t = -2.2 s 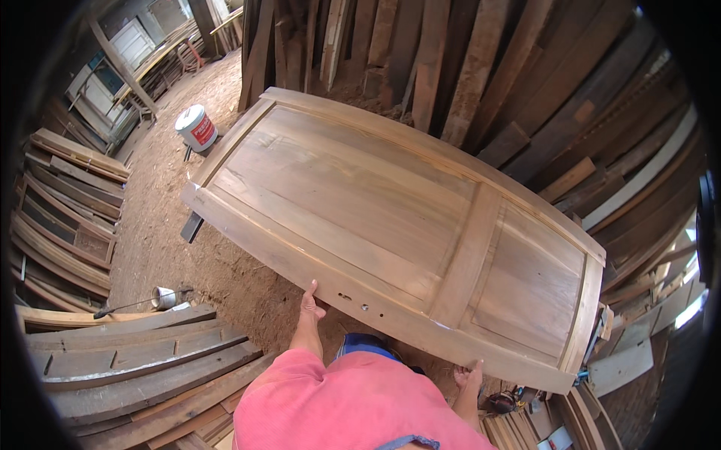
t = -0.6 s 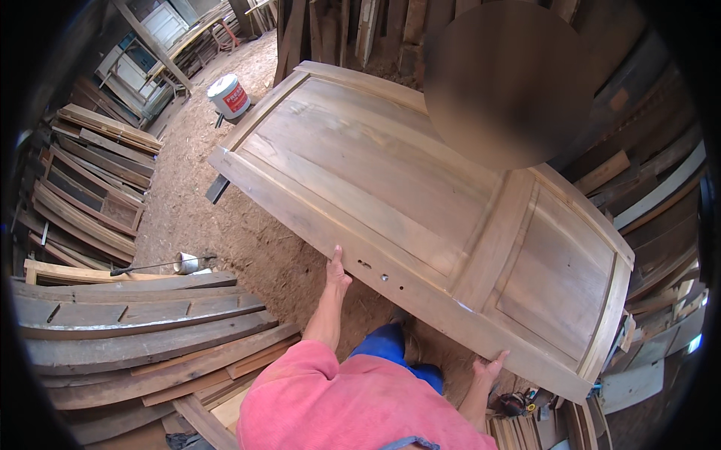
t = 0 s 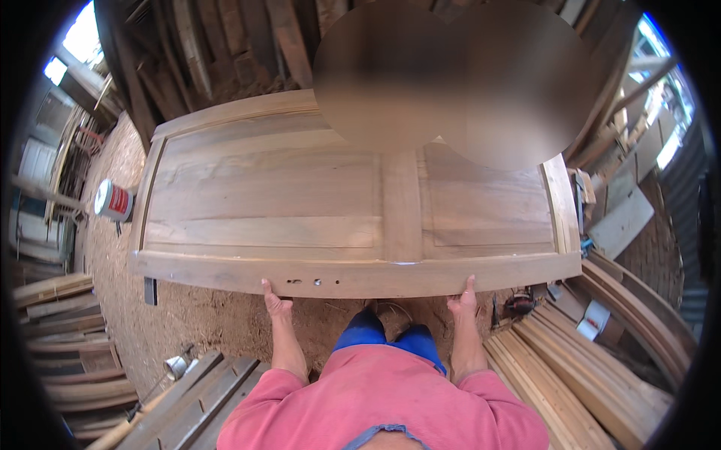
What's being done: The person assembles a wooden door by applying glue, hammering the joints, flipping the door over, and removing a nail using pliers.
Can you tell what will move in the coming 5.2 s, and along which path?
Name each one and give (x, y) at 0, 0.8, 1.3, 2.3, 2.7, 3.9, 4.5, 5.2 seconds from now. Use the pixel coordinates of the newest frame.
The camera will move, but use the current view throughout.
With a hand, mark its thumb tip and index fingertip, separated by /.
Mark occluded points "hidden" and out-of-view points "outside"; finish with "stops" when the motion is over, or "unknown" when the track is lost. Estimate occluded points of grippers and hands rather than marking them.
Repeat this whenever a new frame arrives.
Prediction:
wooden panel door: (329, 189) (306, 201) (282, 192) (270, 200) (307, 210) (326, 215) (313, 220) (316, 218)
left hand: (263, 278)/(271, 273) (261, 283)/(266, 280) (224, 294)/(240, 279) (193, 298)/(197, 285) (202, 306)/(210, 293) (230, 306)/(243, 300) (230, 303)/(239, 298) (234, 307)/(242, 302)
right hand: (474, 276)/(463, 275) (466, 282)/(451, 287) (422, 294)/(412, 301) (416, 294)/(411, 296) (417, 308)/(408, 309) (483, 301)/(473, 298) (491, 305)/(482, 300) (489, 307)/(476, 304)

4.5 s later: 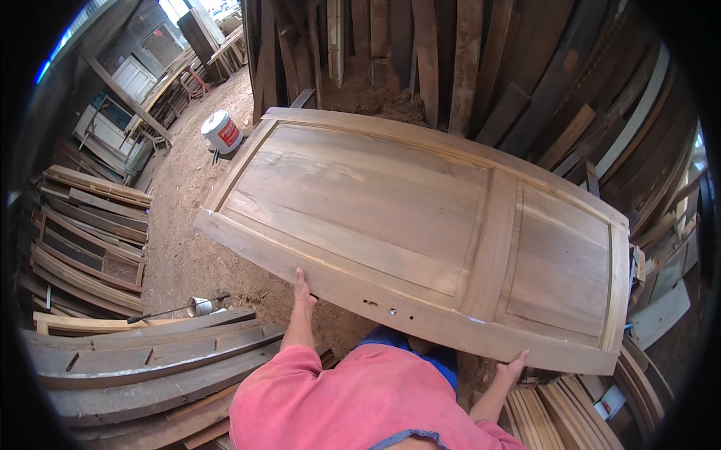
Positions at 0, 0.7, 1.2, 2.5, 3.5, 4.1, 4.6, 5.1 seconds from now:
wooden panel door: (406, 220) (407, 221) (409, 221) (407, 213) (401, 212) (416, 204) (391, 197) (352, 191)
left hand: (298, 267)/(307, 268) (300, 273)/(307, 273) (300, 275)/(306, 275) (308, 281)/(321, 282) (282, 272)/(294, 272) (291, 269)/(308, 268) (293, 276)/(309, 276) (288, 287)/(302, 289)
right hand: (530, 350)/(522, 345) (527, 351)/(515, 348) (531, 349)/(518, 344) (528, 339)/(516, 343) (520, 334)/(508, 333) (529, 320)/(528, 331) (435, 171)/(444, 170) (411, 116)/(427, 115)

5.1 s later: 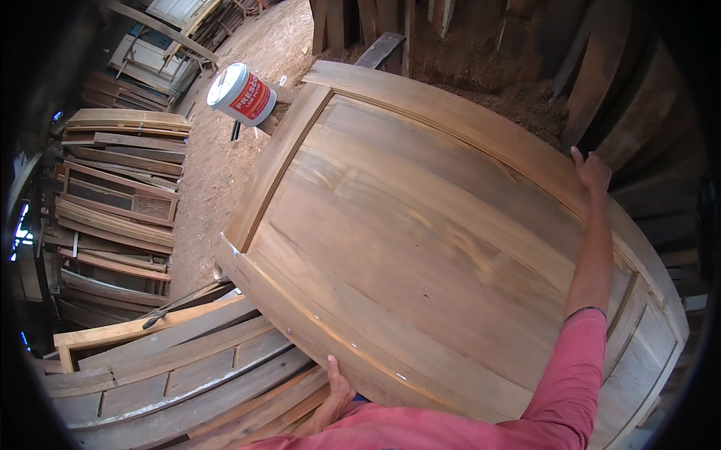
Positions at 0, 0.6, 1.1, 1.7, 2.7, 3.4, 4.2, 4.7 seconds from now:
wooden panel door: (453, 256) (454, 252) (463, 244) (458, 256) (506, 303) (517, 337) (496, 331) (498, 319)
left hand: (329, 358)/(347, 348) (331, 357)/(349, 348) (336, 350)/(355, 340) (335, 365)/(356, 355) (329, 361)/(359, 355) (325, 353)/(350, 344) (314, 350)/(336, 346) (319, 351)/(339, 341)
right hand: (573, 150)/(589, 155) (570, 150)/(578, 167) (582, 149)/(589, 165) (576, 155)/(583, 169) (541, 413)/(550, 416) (530, 441)/(522, 432) outside/(494, 446) outside/(510, 442)

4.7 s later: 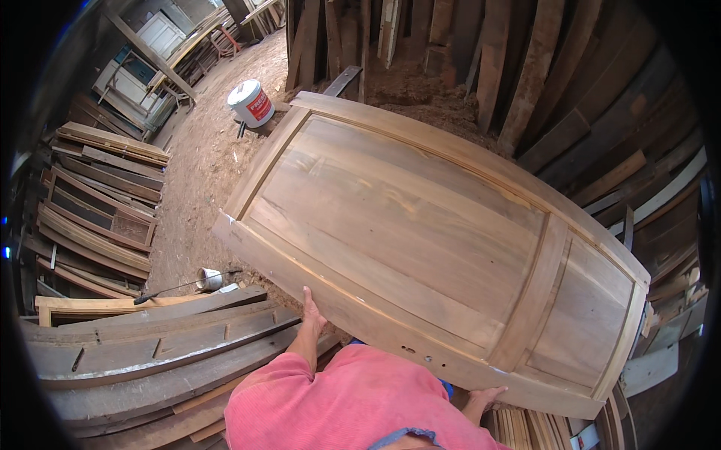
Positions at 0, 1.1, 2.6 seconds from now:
wooden panel door: (442, 241) (451, 254) (452, 257)
left hand: (305, 287)/(320, 286) (297, 291)/(313, 290) (316, 299)/(317, 293)
right hand: (507, 386)/(497, 373) (521, 389)/(512, 383) (523, 401)/(512, 389)

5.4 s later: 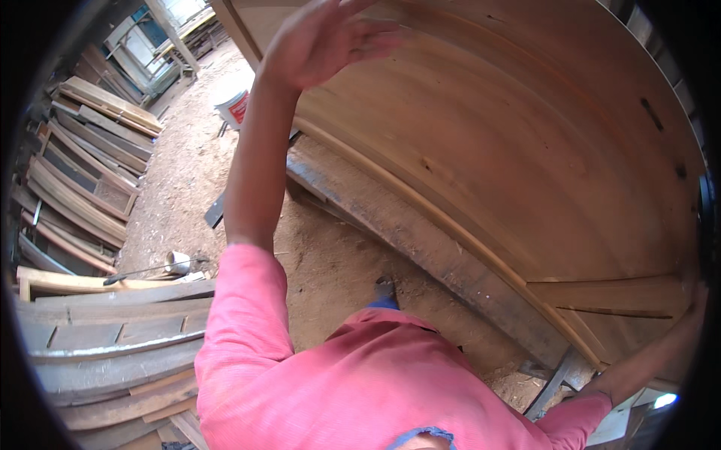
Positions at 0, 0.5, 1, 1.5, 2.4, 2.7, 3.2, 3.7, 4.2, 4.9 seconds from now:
wooden panel door: hidden hidden (495, 185) (555, 177) (551, 179) (538, 151) (587, 133) (681, 281) (684, 286) (648, 364)
left hand: outside/(377, 3) (387, 213)/(397, 224) (406, 204)/(418, 210) (433, 227)/(431, 210) (419, 214)/(421, 211) (411, 218)/(419, 216) unknown

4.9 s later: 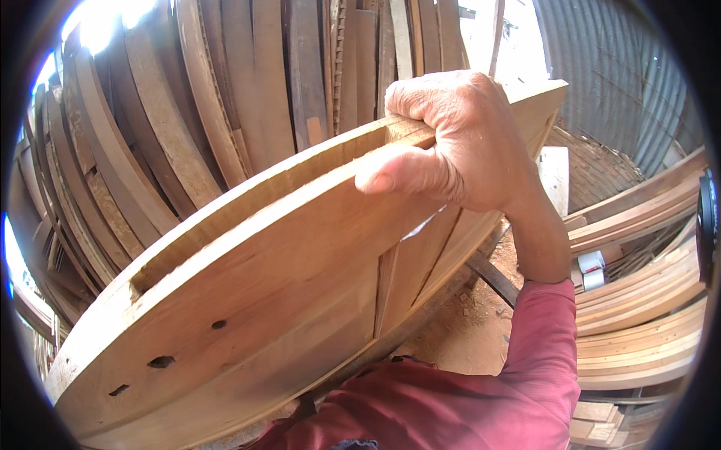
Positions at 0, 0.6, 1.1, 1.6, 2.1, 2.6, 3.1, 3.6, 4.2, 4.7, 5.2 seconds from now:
wooden panel door: (299, 343) (294, 346) (234, 340) (284, 276) (261, 330) (281, 359) (290, 360) (300, 365) (327, 363) (330, 363) (322, 370)
right hand: (357, 188)/(444, 132) (330, 149)/(381, 113) (417, 118)/(401, 114) unknown

